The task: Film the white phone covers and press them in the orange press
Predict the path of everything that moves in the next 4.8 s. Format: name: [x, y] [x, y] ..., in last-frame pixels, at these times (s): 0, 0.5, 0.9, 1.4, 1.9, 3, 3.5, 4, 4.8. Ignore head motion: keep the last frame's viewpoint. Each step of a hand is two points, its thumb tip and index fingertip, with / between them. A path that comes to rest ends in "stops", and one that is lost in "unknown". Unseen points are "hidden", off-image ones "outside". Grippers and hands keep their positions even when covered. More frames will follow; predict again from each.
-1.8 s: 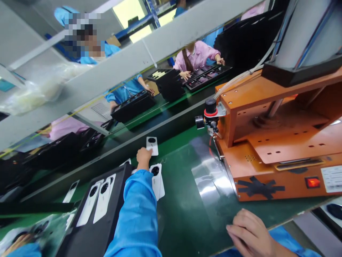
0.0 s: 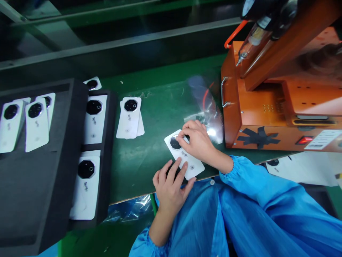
white phone cover: [184, 154] [185, 154] [186, 155] [187, 158] [291, 184] outside outside outside outside
white phone cover: hidden hidden hidden hidden hidden hidden hidden outside [280, 189]
left hand: [192, 177]/[187, 163] [191, 177]/[187, 164] [191, 177]/[188, 163] [186, 184]/[187, 171] unknown
right hand: [179, 137]/[181, 141] [180, 136]/[182, 140] [178, 139]/[181, 139] [190, 182]/[190, 170] [291, 206]/[262, 182] outside outside outside [316, 125]/[306, 113]

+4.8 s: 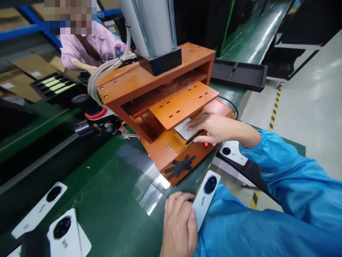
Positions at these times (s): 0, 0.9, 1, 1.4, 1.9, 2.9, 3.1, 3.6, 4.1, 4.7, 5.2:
white phone cover: [187, 128] [193, 133] [193, 133] [193, 133] hidden hidden hidden hidden hidden hidden hidden
white phone cover: [205, 199] [233, 192] [227, 179] [233, 154] stops
white phone cover: [41, 209] [41, 209] [41, 209] [41, 209] [41, 209] [41, 209] [41, 209] [41, 209] [59, 177] [121, 242] [126, 242]
left hand: [190, 211]/[196, 213] [212, 201]/[217, 206] [221, 195]/[221, 192] [219, 218]/[223, 210] [162, 235]/[167, 228] [143, 211]/[144, 209] [150, 216]/[144, 201] [108, 184]/[109, 180] [64, 161]/[55, 169] [135, 255]/[128, 237] [159, 243]/[146, 234]
right hand: [192, 138]/[186, 132] [235, 195]/[220, 183] [230, 186]/[219, 184] [240, 153]/[239, 153] [215, 177]/[212, 177] [145, 213]/[142, 211] [151, 216]/[149, 213] [177, 211]/[171, 217] [178, 210]/[171, 216] [156, 230]/[154, 231] [127, 207]/[128, 211]

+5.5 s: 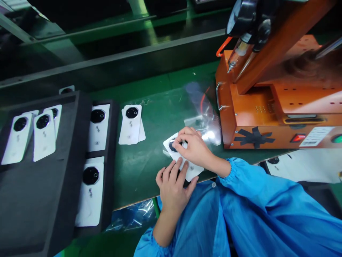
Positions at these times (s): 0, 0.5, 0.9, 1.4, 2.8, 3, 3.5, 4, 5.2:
white phone cover: [183, 156] [183, 156] [184, 156] [184, 155] outside outside outside outside outside
left hand: [195, 176]/[188, 163] [195, 175]/[188, 163] [194, 175]/[188, 163] [194, 175]/[188, 164] [265, 122]/[262, 112] [264, 122]/[261, 111] [271, 122]/[264, 116] [276, 122]/[265, 119] [262, 180]/[255, 184]
right hand: [176, 144]/[176, 148] [178, 139]/[179, 143] [179, 139]/[180, 143] [175, 143]/[178, 142] outside outside outside outside [313, 115]/[303, 107]

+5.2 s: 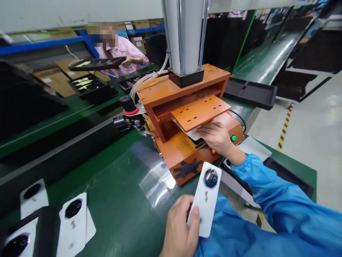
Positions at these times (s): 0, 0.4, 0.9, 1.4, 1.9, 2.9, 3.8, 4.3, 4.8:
white phone cover: [206, 198] [207, 200] [203, 181] [221, 192] [237, 166] stops
white phone cover: [192, 133] [197, 133] [210, 135] [210, 135] [210, 135] hidden hidden hidden hidden
white phone cover: [34, 199] [34, 199] [34, 199] [34, 199] [34, 199] [34, 199] [34, 199] [54, 171] [63, 166]
left hand: [195, 205]/[198, 210] [194, 210]/[199, 213] [192, 195]/[195, 194] [207, 206]/[212, 208] [222, 228]/[225, 219] [144, 197]/[142, 189] [151, 201]/[142, 184] [97, 162]/[90, 161] [83, 164]/[74, 164]
right hand: [203, 136]/[196, 134] [201, 136]/[196, 134] [238, 145]/[235, 136] [238, 191]/[224, 178] [240, 167]/[243, 168] [148, 201]/[147, 200] [148, 201]/[148, 199] [174, 214]/[169, 217] [177, 211]/[173, 215]

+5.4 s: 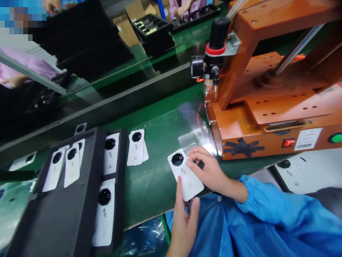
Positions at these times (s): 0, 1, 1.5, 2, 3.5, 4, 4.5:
left hand: [193, 200]/[178, 180] [203, 192]/[193, 178] stops
right hand: [190, 162]/[190, 165] [182, 158]/[182, 161] [182, 157]/[183, 159] [182, 158]/[182, 154] outside outside outside

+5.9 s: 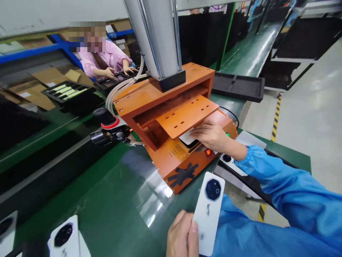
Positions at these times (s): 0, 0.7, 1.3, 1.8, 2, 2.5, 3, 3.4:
white phone cover: [201, 184] [205, 187] [212, 193] [243, 162] [234, 163] [230, 166] stops
right hand: [197, 137]/[189, 137] [234, 136]/[227, 129] [234, 165]/[230, 152] [240, 167]/[240, 167] [240, 164]/[239, 163] [218, 193]/[212, 193] [131, 200]/[127, 198] [131, 196]/[131, 196]

